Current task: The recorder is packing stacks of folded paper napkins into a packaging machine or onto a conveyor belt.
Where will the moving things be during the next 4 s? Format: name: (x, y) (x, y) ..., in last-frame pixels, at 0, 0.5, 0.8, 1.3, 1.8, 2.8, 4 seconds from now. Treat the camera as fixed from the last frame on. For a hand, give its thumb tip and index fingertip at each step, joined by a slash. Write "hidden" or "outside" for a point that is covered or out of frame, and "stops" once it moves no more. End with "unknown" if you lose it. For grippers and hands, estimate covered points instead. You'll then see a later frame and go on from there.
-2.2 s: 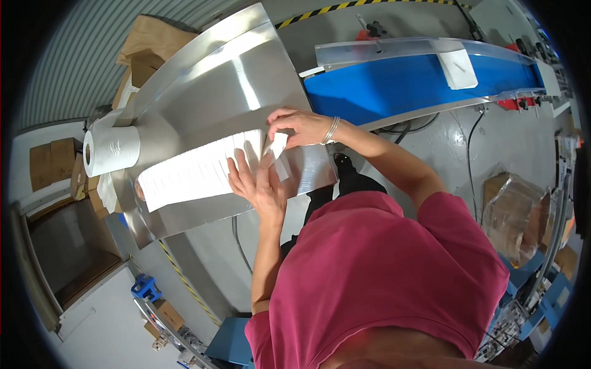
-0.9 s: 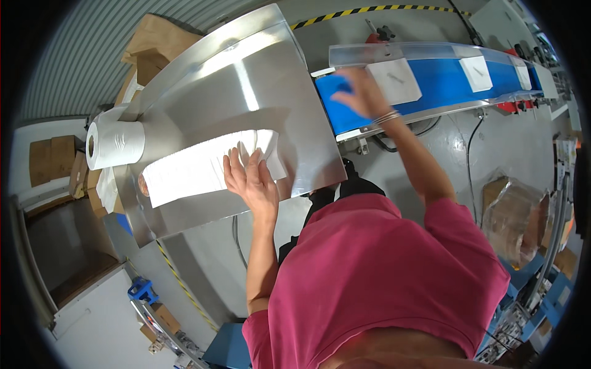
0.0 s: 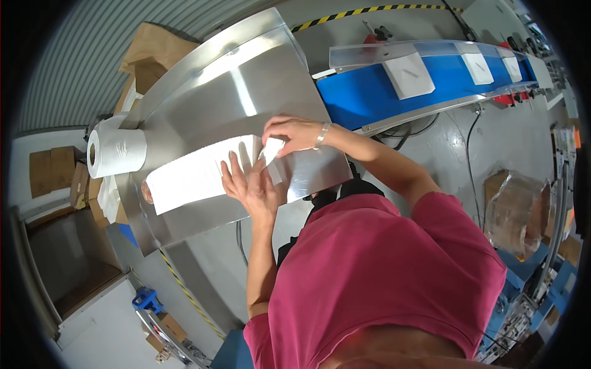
small white napkin stack: (272, 150) (361, 88) (414, 75) (414, 75) (414, 75) (414, 75) hidden
small white napkin stack: hidden hidden (265, 152) (373, 83) (430, 69) (430, 69) hidden
small white napkin stack: hidden hidden hidden hidden (306, 119) (448, 68) (448, 68)
small white napkin stack: hidden hidden hidden hidden hidden (353, 88) (466, 65)
left hand: (263, 170)/(255, 158) (249, 172)/(242, 161) (257, 171)/(244, 159) (246, 175)/(238, 164) (237, 176)/(226, 164) (231, 174)/(222, 164) (229, 180)/(224, 168)
right hand: (283, 153)/(268, 136) (353, 81)/(364, 62) (273, 155)/(260, 137) (341, 88)/(347, 67) (310, 117)/(313, 103) (363, 81)/(375, 72) (258, 153)/(242, 134)

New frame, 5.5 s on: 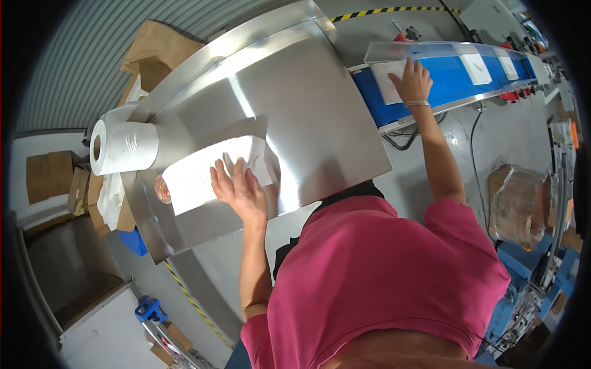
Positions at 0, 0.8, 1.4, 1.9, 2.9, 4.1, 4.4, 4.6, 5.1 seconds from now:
row of folded white napkins: (212, 173) (212, 173) (212, 173) (212, 173) (296, 146) (305, 139) stops
small white napkin stack: (392, 81) (503, 66) (503, 66) (503, 66) hidden hidden hidden hidden hidden
small white napkin stack: hidden (376, 87) (445, 72) (445, 72) (445, 72) hidden hidden hidden hidden
small white napkin stack: hidden hidden (261, 155) (411, 80) (495, 68) (495, 68) hidden hidden hidden
small white napkin stack: hidden hidden hidden hidden hidden (369, 123) (385, 91) (417, 77) (468, 69)
jar with red patterned lid: (163, 189) (163, 189) (163, 189) (163, 189) (235, 159) stops
left hand: (247, 174)/(241, 160) (241, 174)/(232, 161) (243, 175)/(220, 163) (237, 177)/(215, 165) (266, 157)/(241, 147) (338, 150)/(334, 137) (329, 151)/(315, 136) (327, 151)/(323, 135) (321, 152)/(307, 138)
right hand: (392, 72)/(409, 61) (387, 77)/(382, 70) (266, 151)/(259, 132) (388, 70)/(402, 55) (328, 144)/(325, 116) (349, 144)/(337, 124) (386, 82)/(387, 84) (407, 75)/(419, 59) (369, 97)/(366, 94)

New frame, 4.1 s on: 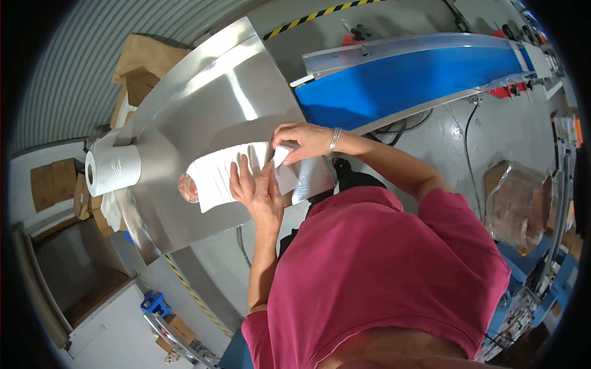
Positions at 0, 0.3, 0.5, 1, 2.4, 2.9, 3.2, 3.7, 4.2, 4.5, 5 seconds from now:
small white napkin stack: (284, 154) (329, 102) (370, 81) (434, 64) (434, 64) hidden hidden hidden hidden hidden hidden
small white napkin stack: hidden hidden hidden (298, 133) (494, 66) (494, 66) (494, 66) (494, 66) hidden hidden hidden
small white napkin stack: hidden hidden hidden hidden (260, 160) (367, 80) (416, 69) stops
small white napkin stack: hidden hidden hidden hidden hidden hidden (248, 163) (350, 90) (398, 75) stops
small white napkin stack: hidden hidden hidden hidden hidden hidden hidden hidden (205, 194) (317, 106) (493, 58)
left hand: (271, 175)/(266, 163) (264, 175)/(248, 164) (262, 175)/(255, 162) (257, 177)/(241, 166) (250, 177)/(241, 168) (237, 180)/(229, 169) (241, 180)/(235, 169) (231, 181)/(224, 170) (230, 182)/(217, 171) (224, 185)/(215, 173) (226, 185)/(224, 177)
right hand: (288, 164)/(275, 145) (336, 90)/(342, 90) (363, 79)/(376, 59) (312, 112)/(314, 106) (266, 162)/(253, 148) (356, 76)/(370, 57) (259, 165)/(245, 146) (353, 80)/(366, 68) (260, 155)/(256, 139) (343, 84)/(354, 82) (241, 169)/(228, 150)

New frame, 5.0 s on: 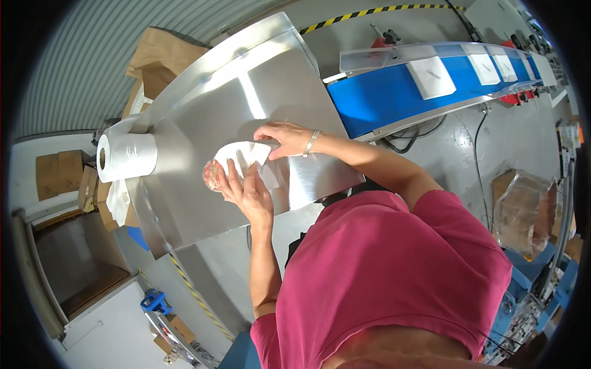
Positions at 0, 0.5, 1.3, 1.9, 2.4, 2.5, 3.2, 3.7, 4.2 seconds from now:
row of folded white napkins: (236, 162) (236, 162) (234, 156) (264, 165) (249, 159) (249, 158) (306, 163) (383, 90) (440, 69)
small white napkin stack: (263, 153) (271, 155) (467, 63) (467, 63) (467, 63) (467, 63) (467, 63) hidden hidden
small white napkin stack: hidden hidden (259, 151) (393, 82) (422, 74) stops
small white napkin stack: hidden hidden hidden hidden (269, 160) (270, 159) (429, 75) stops
left hand: (254, 174)/(254, 165) (254, 171)/(241, 160) (252, 170)/(245, 159) (254, 178)/(246, 164) (258, 181)/(255, 167) (261, 179)/(254, 165) (291, 164)/(286, 154) (314, 143)/(305, 124) (229, 150)/(218, 142)
right hand: (270, 159)/(258, 140) (279, 160)/(272, 144) (267, 155)/(254, 136) (392, 75)/(403, 63) (283, 165)/(269, 146) (279, 165)/(268, 147) (370, 109)/(372, 75) (385, 79)/(389, 79) (399, 92)/(412, 83)

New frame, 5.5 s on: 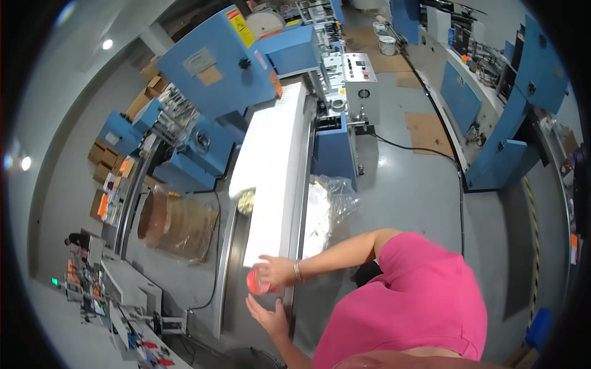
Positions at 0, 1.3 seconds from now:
red can: (259, 280) (232, 285)
long row of folded white napkins: (272, 208) (267, 234)
left hand: (278, 302)/(253, 295) (261, 296)/(255, 292)
right hand: (271, 285)/(261, 279) (304, 162)/(301, 154)

